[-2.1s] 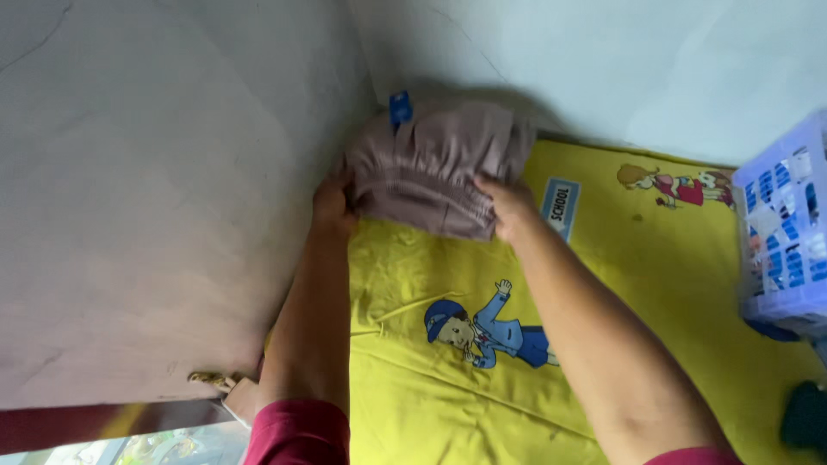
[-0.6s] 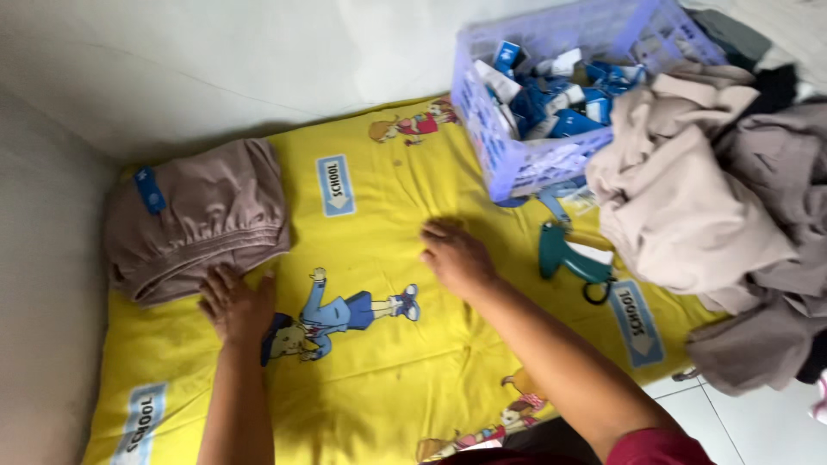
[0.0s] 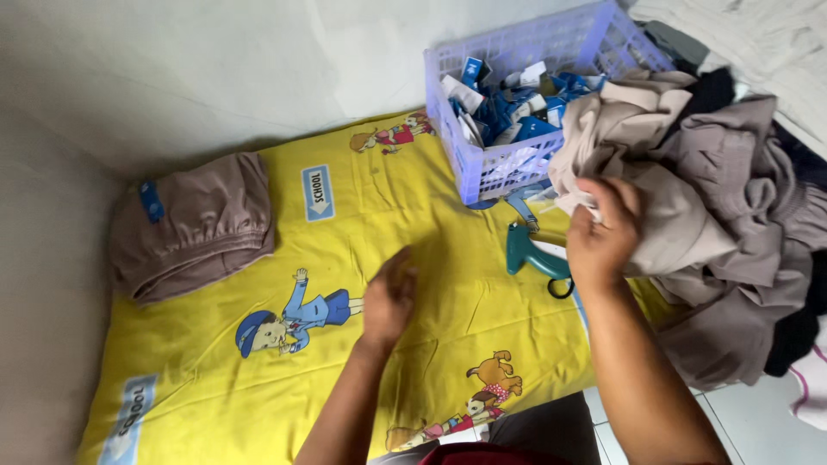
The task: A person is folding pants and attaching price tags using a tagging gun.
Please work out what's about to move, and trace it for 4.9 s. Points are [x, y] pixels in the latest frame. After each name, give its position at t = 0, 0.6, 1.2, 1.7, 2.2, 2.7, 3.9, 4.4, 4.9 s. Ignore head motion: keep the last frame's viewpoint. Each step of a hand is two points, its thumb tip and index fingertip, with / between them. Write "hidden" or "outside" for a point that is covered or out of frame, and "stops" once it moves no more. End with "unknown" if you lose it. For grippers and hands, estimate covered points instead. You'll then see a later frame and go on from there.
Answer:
light beige elastic-waist pants: [653, 213] [558, 216] [419, 185] [402, 293] [380, 287] [315, 140] [283, 133] [377, 282] [373, 247]
left hand: [416, 279]/[410, 250] [479, 210]/[480, 187] [278, 151]/[297, 107] [379, 261]/[379, 248] [337, 296]/[324, 271] [183, 126]/[163, 143] [99, 155]/[89, 122] [329, 416]/[328, 396] [304, 286]/[307, 278]
right hand: [587, 205]/[579, 189] [525, 277]/[534, 284] [592, 184]/[612, 160] [457, 265]/[456, 226] [398, 226]/[394, 209] [416, 51]/[429, 20] [451, 56]/[431, 17] [500, 338]/[482, 329] [444, 246]/[449, 231]

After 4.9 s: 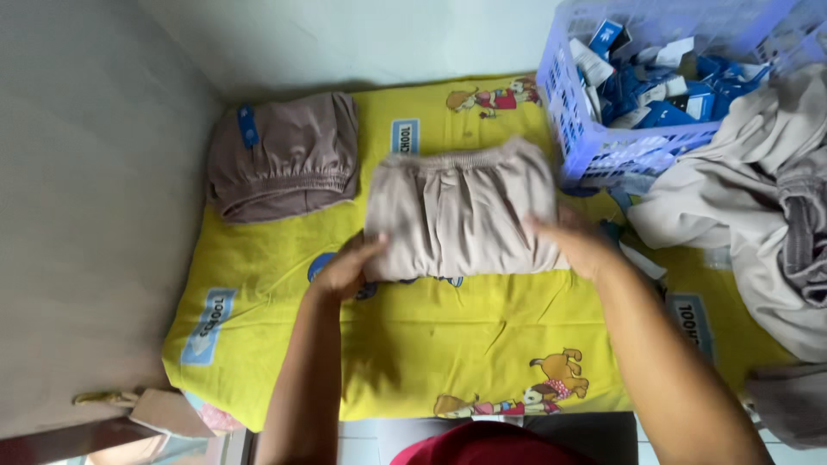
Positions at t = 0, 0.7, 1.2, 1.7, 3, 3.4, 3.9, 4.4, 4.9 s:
light beige elastic-waist pants: [463, 214] [458, 253] [463, 247] [446, 255] [421, 274] [430, 273] [465, 237] [462, 254] [456, 259]
left hand: [388, 239]/[385, 233] [380, 335]/[380, 300] [326, 264]/[337, 263] [373, 231]/[361, 231] [366, 191]/[374, 179] [390, 313]/[370, 286] [401, 245]/[359, 217] [375, 284]/[351, 255] [475, 259]/[454, 238]
right hand: [536, 229]/[540, 213] [571, 294]/[582, 261] [583, 234]/[584, 227] [500, 214]/[531, 198] [424, 253]/[419, 231] [446, 220]/[456, 186] [525, 271]/[538, 283] [521, 291]/[528, 300] [545, 286]/[552, 266]

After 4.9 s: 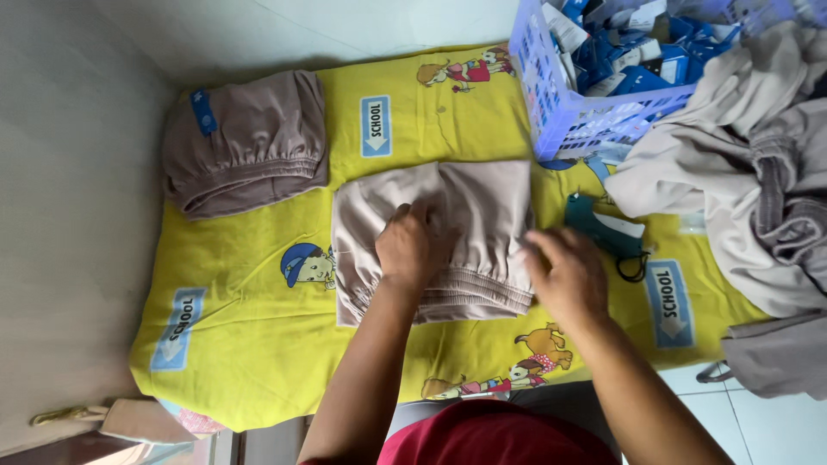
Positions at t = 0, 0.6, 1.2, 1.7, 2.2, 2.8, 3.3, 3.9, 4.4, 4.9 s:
blue price tag: hidden hidden hidden [599, 92] [610, 86] [534, 124] [461, 229] [446, 210] [435, 225] [453, 229]
left hand: [453, 239]/[430, 219] [439, 233]/[427, 228] [424, 223]/[424, 221] [426, 225]/[425, 220] [433, 210]/[433, 216] [432, 222]/[425, 206] [417, 228]/[407, 212] [420, 226]/[406, 209] [423, 228]/[407, 209] [425, 233]/[405, 206]
right hand: [524, 263]/[530, 243] [605, 107]/[604, 100] [589, 102]/[624, 108] [621, 91]/[618, 89] [598, 98]/[608, 93] [560, 126]/[557, 104] [455, 227]/[437, 204] [449, 217]/[440, 204] [434, 218]/[431, 210] [486, 213]/[483, 200]

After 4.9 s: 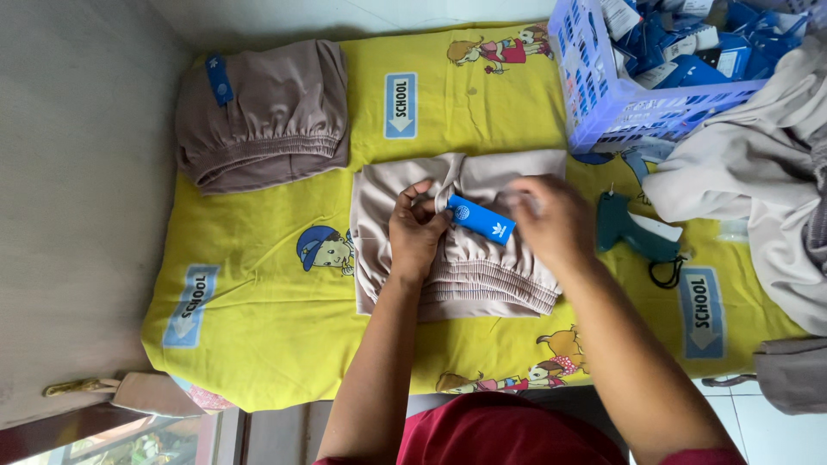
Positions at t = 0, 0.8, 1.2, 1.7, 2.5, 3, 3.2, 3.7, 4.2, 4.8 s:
blue price tag: [481, 220] [479, 215] [464, 215] [459, 215] hidden hidden hidden hidden [478, 215] [486, 217]
teal tagging gun: [633, 229] [555, 211] [493, 216] [485, 216] [470, 218] [469, 220] [469, 220] [474, 219] [547, 202] [594, 202]
left hand: [451, 222]/[431, 192] [451, 219]/[428, 191] [448, 221]/[426, 189] [448, 223]/[428, 190] [442, 222]/[396, 184] [450, 231]/[402, 184] [451, 227]/[406, 182] [446, 223]/[403, 186] [443, 222]/[407, 187] [390, 270]/[349, 247]
right hand: [519, 207]/[516, 192] [529, 235]/[529, 225] [491, 243]/[495, 250] [484, 243]/[497, 249] [467, 234]/[472, 216] [464, 233]/[477, 229] [467, 235]/[478, 231] [469, 237]/[478, 233] [530, 229]/[537, 230] [580, 244]/[602, 243]

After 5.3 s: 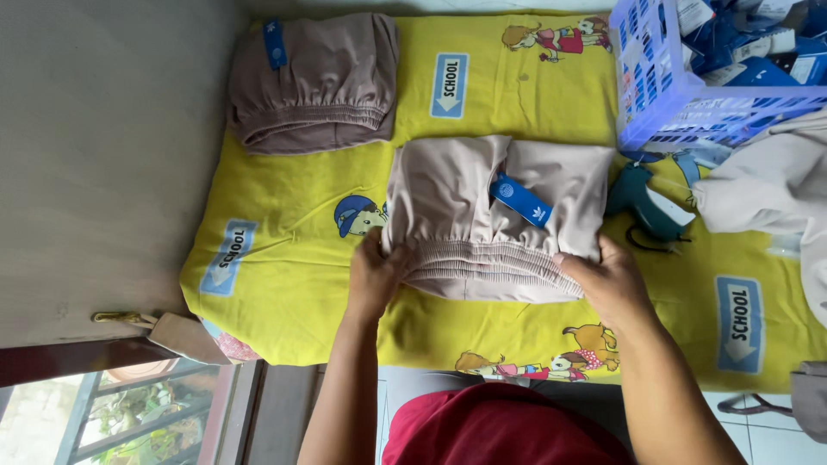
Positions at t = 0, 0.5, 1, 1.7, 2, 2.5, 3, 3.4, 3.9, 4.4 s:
light beige elastic-waist pants: [496, 220] [438, 232] [429, 209] [461, 221] [409, 187] [294, 52] [305, 81] [310, 85] stops
blue price tag: [521, 200] hidden hidden hidden hidden hidden [328, 21] [333, 28] stops
left hand: [411, 255]/[398, 257] [313, 204]/[276, 180] [354, 245]/[360, 238] [383, 250]/[404, 232] [324, 202]/[337, 195] [233, 62]/[221, 61] [239, 112]/[200, 90] [306, 123]/[269, 96] [308, 125]/[264, 103] [308, 127]/[261, 100]
right hand: [560, 269]/[566, 255] [531, 196]/[550, 178] [475, 139]/[487, 129] [538, 178]/[527, 165] [487, 145]/[483, 129] [360, 67]/[382, 55] [352, 121]/[386, 77] [354, 144]/[356, 95] [377, 154]/[373, 111] [384, 168]/[393, 123]

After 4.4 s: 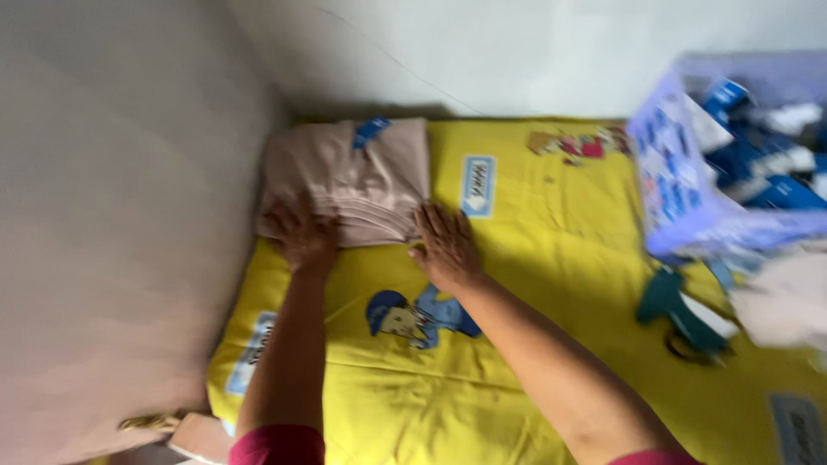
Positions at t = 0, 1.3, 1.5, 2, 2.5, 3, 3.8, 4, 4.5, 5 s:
teal tagging gun: [682, 314] [682, 314] [682, 314] [682, 314] [614, 291] [569, 302] [567, 308] [560, 305] [641, 330] hidden
pale cream-beige pants: [784, 304] [784, 304] [784, 304] [784, 304] [784, 304] [784, 304] [784, 304] [784, 304] outside [706, 334]
left hand: [337, 219]/[295, 196] [550, 329]/[548, 296] [548, 330]/[548, 298] [549, 330]/[548, 299] [595, 304]/[575, 279] [571, 307]/[571, 290] [575, 315]/[563, 292] [561, 307]/[542, 295] [629, 343]/[606, 314] [587, 267]/[614, 279]
right hand: [410, 261]/[420, 219] [688, 306]/[684, 283] [672, 304]/[680, 278] [732, 279]/[743, 273] [606, 322]/[635, 292] [595, 300]/[593, 288] [601, 302]/[601, 295] [691, 286]/[697, 278] outside [686, 402]/[689, 377]

